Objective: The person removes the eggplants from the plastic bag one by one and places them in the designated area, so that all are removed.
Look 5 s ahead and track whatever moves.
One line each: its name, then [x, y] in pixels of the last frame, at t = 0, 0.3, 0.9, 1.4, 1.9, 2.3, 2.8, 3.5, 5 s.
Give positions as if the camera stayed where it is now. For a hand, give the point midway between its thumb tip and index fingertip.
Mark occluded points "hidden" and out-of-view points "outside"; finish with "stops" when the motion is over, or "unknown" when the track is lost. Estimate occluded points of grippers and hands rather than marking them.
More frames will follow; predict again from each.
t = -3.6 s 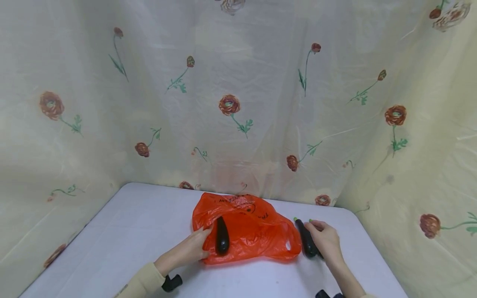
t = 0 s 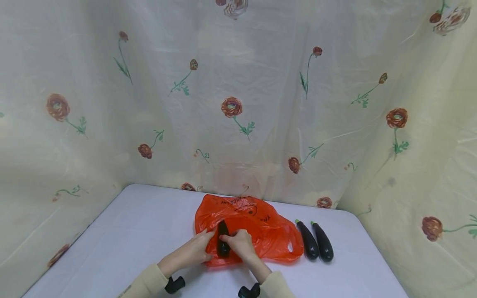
dark purple eggplant: [223, 239] [225, 238] [228, 238] [230, 238] [233, 238] [235, 240] [240, 243] [249, 247] [295, 235]
right hand: [230, 232] [231, 232] [235, 232] [236, 231] [240, 232] [243, 233] [248, 236] [258, 240] [302, 230]

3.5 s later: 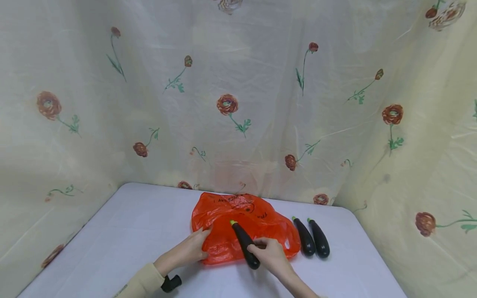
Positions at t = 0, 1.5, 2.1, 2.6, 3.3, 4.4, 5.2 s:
dark purple eggplant: [246, 245] [291, 232] [313, 229] [328, 231] [334, 235] [337, 242] [337, 245]
right hand: [254, 238] [299, 228] [318, 225] [332, 226] [339, 230] [342, 237] [341, 239]

